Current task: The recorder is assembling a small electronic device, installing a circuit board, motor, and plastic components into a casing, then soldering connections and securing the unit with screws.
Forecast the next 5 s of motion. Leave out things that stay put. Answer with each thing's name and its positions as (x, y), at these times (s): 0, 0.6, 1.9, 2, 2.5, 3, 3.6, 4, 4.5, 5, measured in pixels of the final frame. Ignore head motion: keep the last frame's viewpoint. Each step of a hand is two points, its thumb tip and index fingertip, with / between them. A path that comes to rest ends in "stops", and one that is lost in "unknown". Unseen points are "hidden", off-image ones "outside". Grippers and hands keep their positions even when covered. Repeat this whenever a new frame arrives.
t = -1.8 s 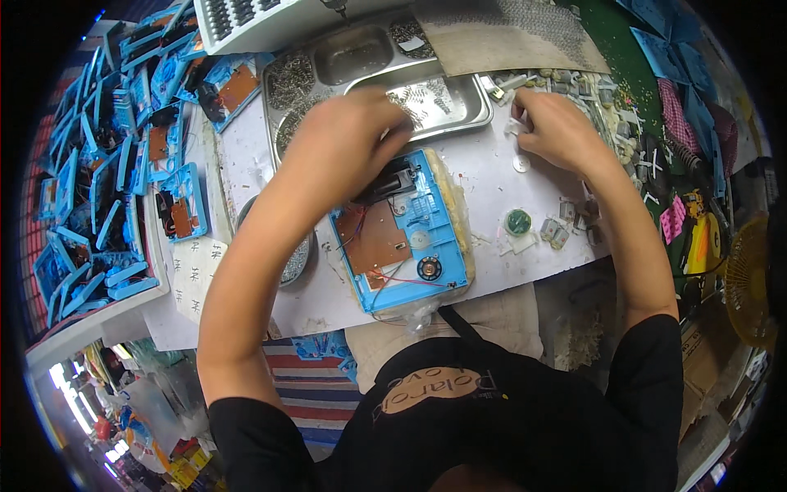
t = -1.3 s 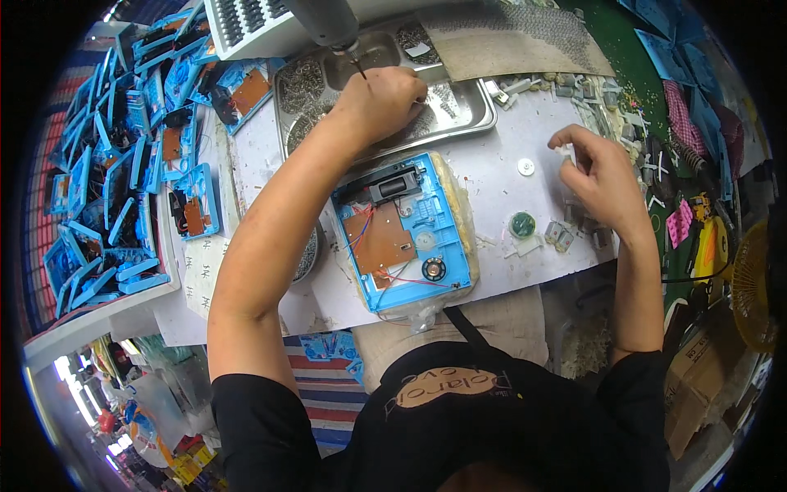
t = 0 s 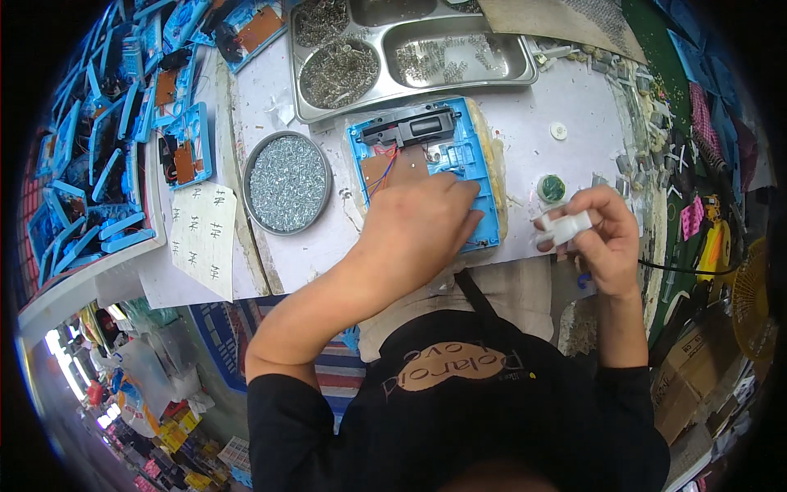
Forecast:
white translucent plastic slider: (566, 229) (535, 171) (463, 189) (464, 189) (465, 179) (462, 178) (468, 168) (468, 163) (469, 187) (465, 191)
small metal spring: hidden (497, 168) (436, 204) (437, 206) hidden hidden hidden hidden hidden hidden
left hand: (468, 213)/(471, 194) (467, 207)/(465, 198) (426, 215)/(420, 209) (426, 217)/(421, 210) (441, 223)/(438, 212) (441, 207)/(442, 198) (439, 201)/(444, 199) (440, 200)/(440, 192) (440, 190)/(438, 181) (442, 188)/(439, 183)
right hand: (573, 237)/(566, 207) (542, 187)/(546, 159) (488, 195)/(481, 172) (485, 201)/(481, 176) (489, 183)/(482, 163) (482, 175)/(474, 159) (483, 175)/(476, 156) (479, 172)/(473, 153) (491, 194)/(485, 175) (489, 198)/(483, 179)

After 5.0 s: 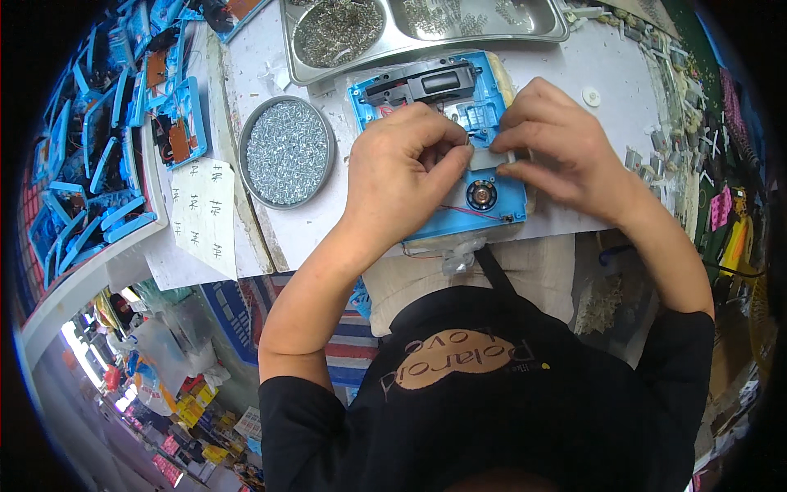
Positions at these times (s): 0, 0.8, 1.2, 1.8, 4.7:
white translucent plastic slider: (487, 159) (461, 161) (460, 159) hidden hidden
left hand: (460, 154)/(456, 148) (445, 187)/(424, 139) (442, 188)/(443, 143) (434, 193)/(432, 151) unknown
right hand: (515, 167)/(508, 145) (482, 166)/(486, 153) (483, 167)/(483, 153) (474, 155)/(484, 151) (534, 326)/(540, 320)

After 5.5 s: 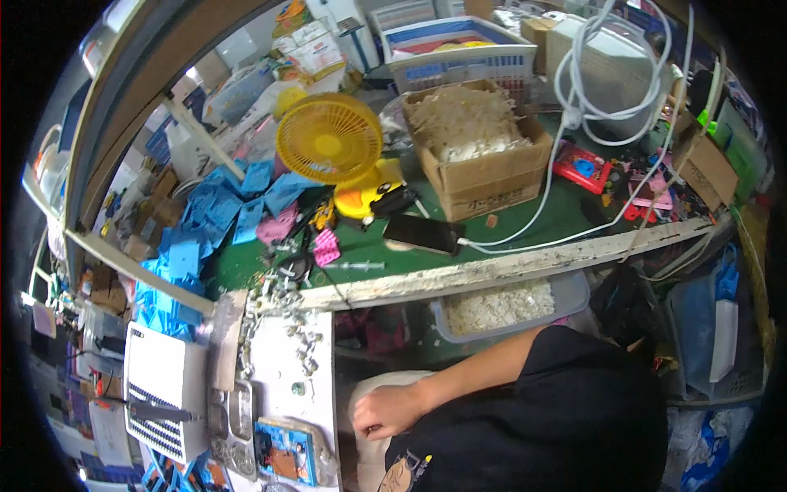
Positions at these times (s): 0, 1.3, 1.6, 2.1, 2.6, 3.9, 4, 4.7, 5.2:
right hand: (372, 440)/(371, 435) (318, 410)/(318, 402) (320, 416)/(319, 408) (305, 393)/(302, 388) (291, 264)/(284, 266) (349, 434)/(346, 431) (350, 433)/(346, 431) (336, 437)/(331, 434) (278, 343)/(276, 340)

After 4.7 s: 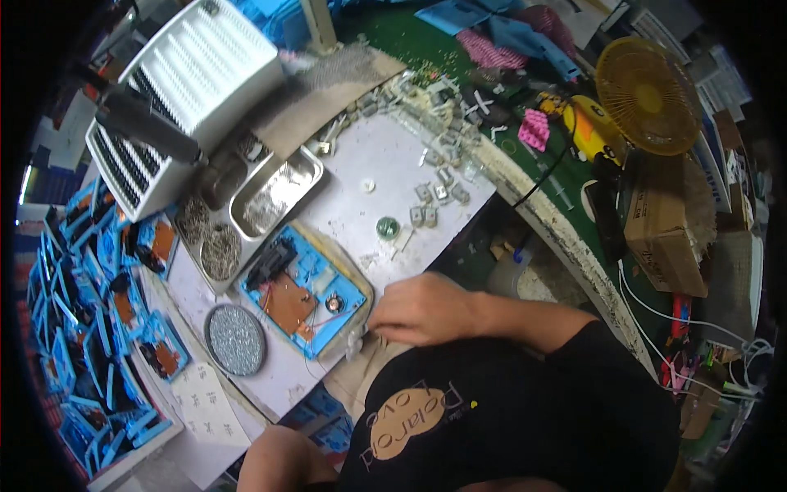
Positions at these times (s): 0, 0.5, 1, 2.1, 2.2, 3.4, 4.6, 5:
small silver motor: hidden hidden (375, 110) (354, 220) (352, 241) (391, 292) (415, 229) (424, 202)
right hand: (379, 334)/(374, 325) (378, 152)/(376, 145) (378, 114)/(375, 105) (364, 213)/(359, 198) (367, 243)/(356, 228) (398, 312)/(370, 282) (416, 250)/(400, 217) (428, 219)/(413, 188)

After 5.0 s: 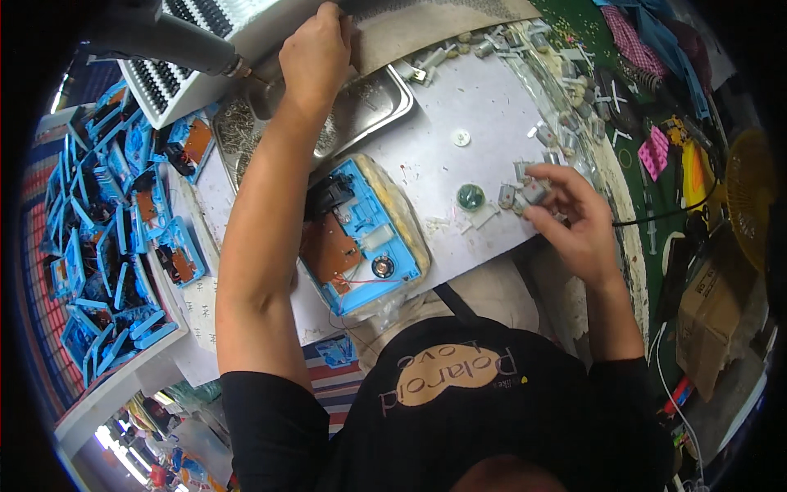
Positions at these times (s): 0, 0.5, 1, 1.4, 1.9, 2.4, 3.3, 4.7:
small silver motor: (532, 193) (480, 190) (429, 252) (419, 252) (408, 275) (402, 276) (372, 205) hidden
left hand: (349, 23)/(336, 19) (384, 282)/(384, 268) (412, 278)/(389, 245) (412, 281)/(389, 248) (398, 284)/(384, 277) (391, 285)/(379, 280) (342, 270)/(323, 252) (342, 227)/(336, 218)
right hand: (529, 213)/(527, 172) (496, 195)/(469, 177) (433, 277)/(408, 233) (420, 276)/(399, 237) (421, 285)/(399, 270) (418, 282)/(395, 273) (385, 206)/(374, 191) (361, 217)/(353, 209)

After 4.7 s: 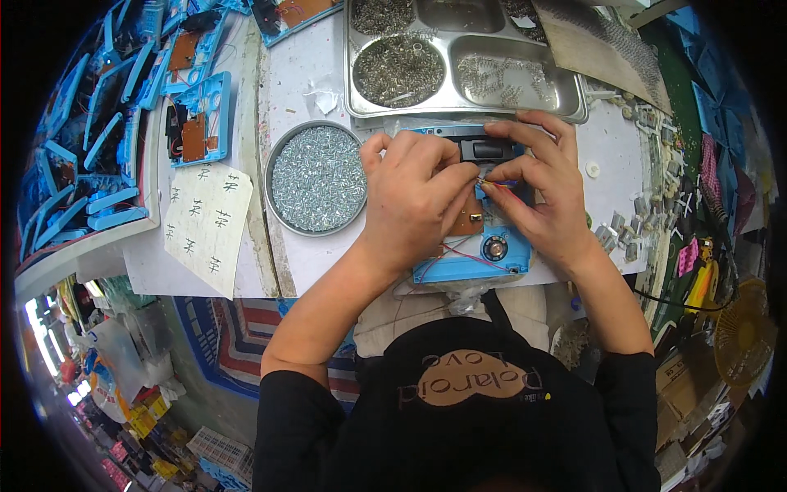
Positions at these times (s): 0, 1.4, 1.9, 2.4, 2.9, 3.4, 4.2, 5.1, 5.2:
left hand: (465, 185)/(472, 174) (461, 181)/(470, 169) (489, 187)/(495, 179) (479, 185)/(475, 179) (468, 178)/(467, 172) (465, 185)/(466, 180) (488, 194)/(490, 185) (491, 187)/(493, 180) (492, 186)/(494, 179)
right hand: (494, 186)/(501, 176) (463, 226)/(468, 218) (540, 213)/(549, 199) (504, 185)/(509, 173) (498, 186)/(503, 174) (722, 265)/(721, 264) (607, 265)/(618, 246) (575, 243)/(588, 226) (574, 241)/(587, 224)

